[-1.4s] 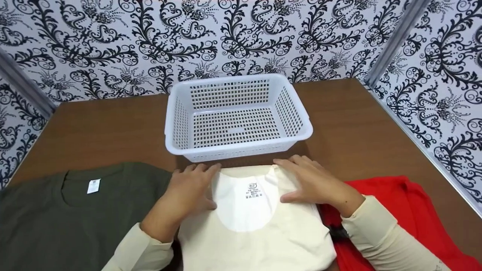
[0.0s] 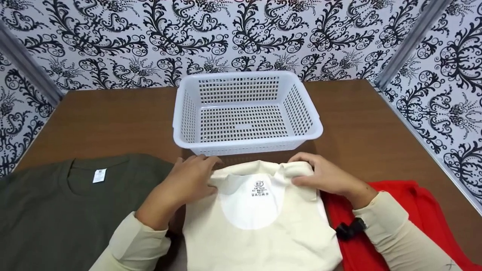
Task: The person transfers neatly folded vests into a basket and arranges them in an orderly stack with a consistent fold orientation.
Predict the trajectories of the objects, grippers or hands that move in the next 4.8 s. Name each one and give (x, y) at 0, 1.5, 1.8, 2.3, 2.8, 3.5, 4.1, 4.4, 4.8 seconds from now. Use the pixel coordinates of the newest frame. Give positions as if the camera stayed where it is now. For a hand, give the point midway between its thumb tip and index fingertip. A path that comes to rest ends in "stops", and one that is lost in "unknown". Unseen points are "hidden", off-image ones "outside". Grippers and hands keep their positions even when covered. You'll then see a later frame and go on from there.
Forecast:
cream folded vest: (258, 220) (260, 219) (260, 215) (262, 214) (262, 214) (262, 214) (263, 215) (264, 217) (265, 212)
left hand: (218, 178) (214, 180) (215, 177) (219, 170) (222, 181) (220, 190) (221, 188) (223, 191) (219, 187)
right hand: (291, 177) (296, 185) (294, 177) (293, 176) (293, 175) (289, 183) (290, 183) (296, 186) (303, 185)

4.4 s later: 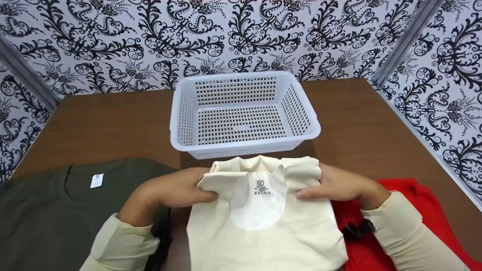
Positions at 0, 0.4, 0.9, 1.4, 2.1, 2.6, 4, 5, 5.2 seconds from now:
cream folded vest: (264, 218) (264, 214) (264, 202) (263, 172) (251, 104) (247, 101) (243, 125) (242, 127) (242, 129)
left hand: (221, 194) (217, 190) (215, 177) (206, 152) (197, 73) (199, 72) (206, 113) (199, 102) (196, 107)
right hand: (295, 187) (302, 186) (309, 179) (315, 150) (298, 77) (281, 77) (275, 105) (260, 131) (260, 137)

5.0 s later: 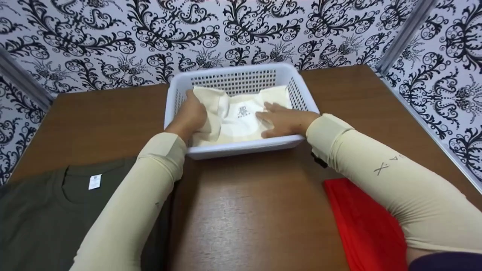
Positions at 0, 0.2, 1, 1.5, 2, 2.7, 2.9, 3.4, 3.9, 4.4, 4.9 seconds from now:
cream folded vest: (241, 122) (240, 124) (239, 132) stops
dark green folded shirt: (74, 221) (74, 221) (74, 221) (74, 221) (74, 221) (74, 221) (74, 221) (74, 221) (74, 221) (74, 221) (72, 241)
left hand: (195, 97) (192, 102) (198, 104) (227, 139) (227, 148) (288, 188) (288, 197) (218, 268) (106, 241) (28, 216) (10, 224)
right hand: (260, 125) (259, 132) (260, 143) (260, 143) (261, 147) (260, 143) (258, 135) (208, 208) (174, 220) (160, 222) (141, 219)

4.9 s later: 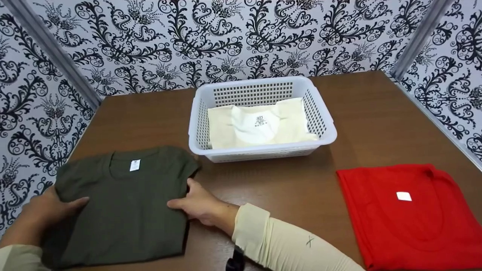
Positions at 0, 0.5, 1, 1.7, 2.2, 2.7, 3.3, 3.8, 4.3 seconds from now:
dark green folded shirt: (120, 205) (138, 215) (156, 218) (153, 218) (154, 220) (157, 227) (179, 225) (182, 219) (189, 220)
left hand: (70, 194) (83, 198) (102, 203) (106, 189) (106, 188) (99, 190) (121, 194) (138, 191) (130, 183)
right hand: (173, 194) (191, 211) (209, 213) (207, 188) (206, 194) (217, 205) (238, 205) (230, 195) (245, 190)

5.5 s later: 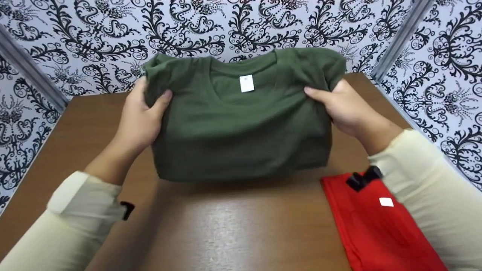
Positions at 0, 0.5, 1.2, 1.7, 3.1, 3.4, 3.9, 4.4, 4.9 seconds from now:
dark green folded shirt: (243, 119) (243, 125) (244, 121) (244, 120) (245, 124) (244, 124) (243, 126) (243, 131) (243, 136)
left hand: (169, 84) (181, 88) (184, 93) (184, 95) (181, 93) (202, 86) (235, 137) (229, 147) (229, 154)
right hand: (305, 84) (290, 85) (289, 88) (289, 91) (292, 60) (257, 98) (255, 132) (255, 140) (257, 148)

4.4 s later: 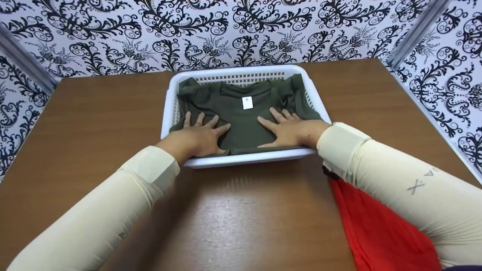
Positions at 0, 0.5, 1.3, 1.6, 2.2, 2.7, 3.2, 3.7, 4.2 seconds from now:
red folded vest: (384, 233) (384, 233) (384, 233) (384, 233) (384, 233) (384, 233) (424, 245) (424, 251) (408, 258)
left hand: (231, 140) (231, 147) (232, 146) (241, 132) (292, 219) (316, 222) (345, 222) (367, 203) (363, 202)
right hand: (259, 133) (261, 141) (260, 138) (285, 132) (418, 196) (448, 200) (434, 206) (416, 204) (399, 203)

